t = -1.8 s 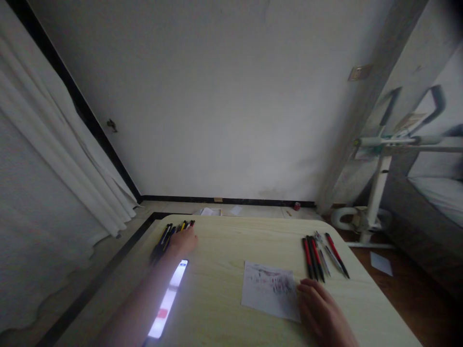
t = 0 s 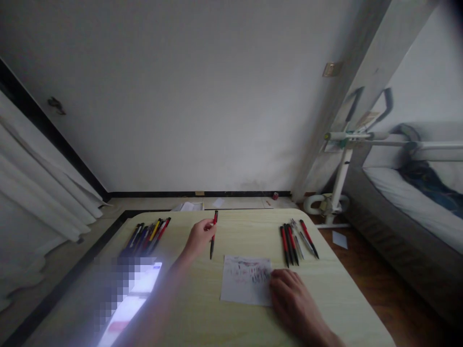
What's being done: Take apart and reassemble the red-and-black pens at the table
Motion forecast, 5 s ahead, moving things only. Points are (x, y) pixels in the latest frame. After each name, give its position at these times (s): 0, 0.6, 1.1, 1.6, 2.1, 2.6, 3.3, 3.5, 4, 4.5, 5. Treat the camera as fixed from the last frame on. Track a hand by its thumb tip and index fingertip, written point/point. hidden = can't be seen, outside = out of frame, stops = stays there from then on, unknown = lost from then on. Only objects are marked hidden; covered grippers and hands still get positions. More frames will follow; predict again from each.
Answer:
red-and-black pen: (213, 234) (228, 217) (228, 206) (230, 210) stops
left hand: (217, 225)/(217, 224) (225, 221)/(224, 221) (223, 212)/(225, 212) (228, 213)/(227, 224) (230, 213)/(228, 228) (232, 215)/(230, 227) stops
right hand: (278, 291)/(270, 290) (247, 233)/(247, 234) (245, 210)/(244, 223) (248, 213)/(248, 228) (247, 212)/(247, 229) (245, 214)/(245, 230) stops

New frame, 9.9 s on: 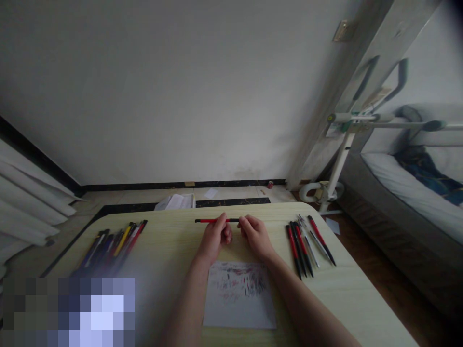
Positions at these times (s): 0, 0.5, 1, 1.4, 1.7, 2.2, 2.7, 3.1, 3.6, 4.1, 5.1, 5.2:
left hand: (225, 216)/(225, 233) (224, 215)/(226, 225) (225, 216)/(230, 217) (226, 219)/(230, 217) (225, 218)/(229, 218) stops

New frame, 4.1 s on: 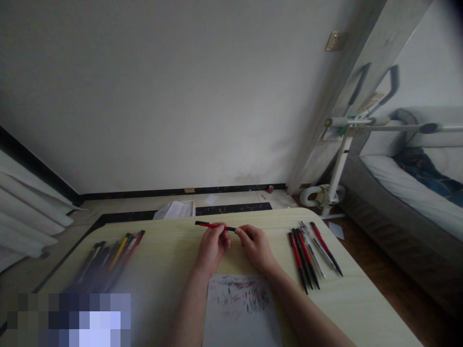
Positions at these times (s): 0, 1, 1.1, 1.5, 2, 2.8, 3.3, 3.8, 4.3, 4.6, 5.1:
left hand: (224, 226)/(226, 226) (225, 226)/(225, 228) (224, 225)/(225, 227) (221, 225)/(223, 227) (222, 222)/(228, 225) (221, 222)/(227, 226) (219, 224)/(227, 223) (224, 225)/(230, 225) (225, 224)/(231, 228) (226, 224)/(232, 227) (225, 225)/(233, 236)
right hand: (238, 230)/(236, 238) (238, 231)/(236, 239) (238, 231)/(235, 237) (239, 228)/(237, 240) (244, 225)/(241, 238) (242, 225)/(240, 239) (242, 224)/(239, 237) (246, 221)/(243, 236) (246, 225)/(243, 238) (249, 224)/(246, 238) (249, 223)/(247, 239)

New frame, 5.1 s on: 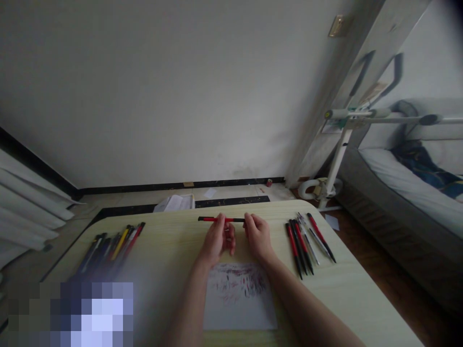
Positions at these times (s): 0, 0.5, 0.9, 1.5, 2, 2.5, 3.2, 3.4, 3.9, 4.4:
left hand: (224, 217)/(231, 227) (224, 217)/(225, 230) (227, 218)/(223, 235) (225, 216)/(225, 231) (225, 217)/(223, 236) (224, 217)/(224, 234) (225, 218)/(226, 233) (225, 218)/(225, 234) (224, 216)/(224, 232) (222, 214)/(222, 231)

